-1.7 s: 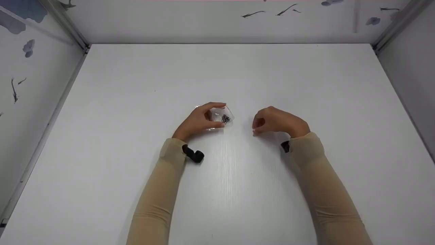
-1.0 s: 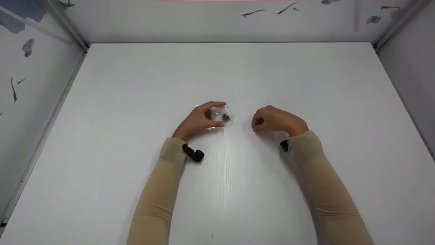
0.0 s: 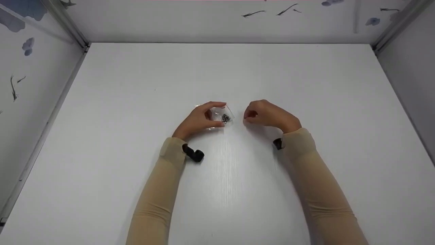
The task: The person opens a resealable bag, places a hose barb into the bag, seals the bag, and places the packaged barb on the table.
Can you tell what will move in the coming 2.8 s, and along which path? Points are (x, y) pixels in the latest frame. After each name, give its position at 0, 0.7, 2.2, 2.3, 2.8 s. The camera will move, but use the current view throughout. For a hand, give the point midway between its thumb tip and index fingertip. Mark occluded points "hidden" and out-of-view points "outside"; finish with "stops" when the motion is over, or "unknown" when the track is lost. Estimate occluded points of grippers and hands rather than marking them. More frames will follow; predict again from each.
small metal hose barb: (244, 120) (234, 114) hidden hidden hidden
left hand: (229, 116) (228, 116) (228, 113) (227, 111) (222, 102)
right hand: (249, 122) (238, 117) (235, 120) (235, 123) (231, 130)

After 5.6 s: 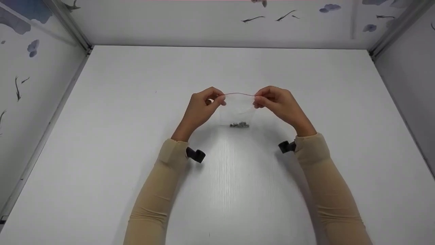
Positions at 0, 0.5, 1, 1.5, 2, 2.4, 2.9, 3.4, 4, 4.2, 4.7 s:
left hand: (229, 99) (229, 99) (231, 100) (232, 101) (232, 102) (233, 103) stops
right hand: (258, 101) (259, 103) (256, 105) (254, 106) (254, 103) (251, 106) (249, 108) (248, 106) (247, 106) (248, 105) (241, 105)

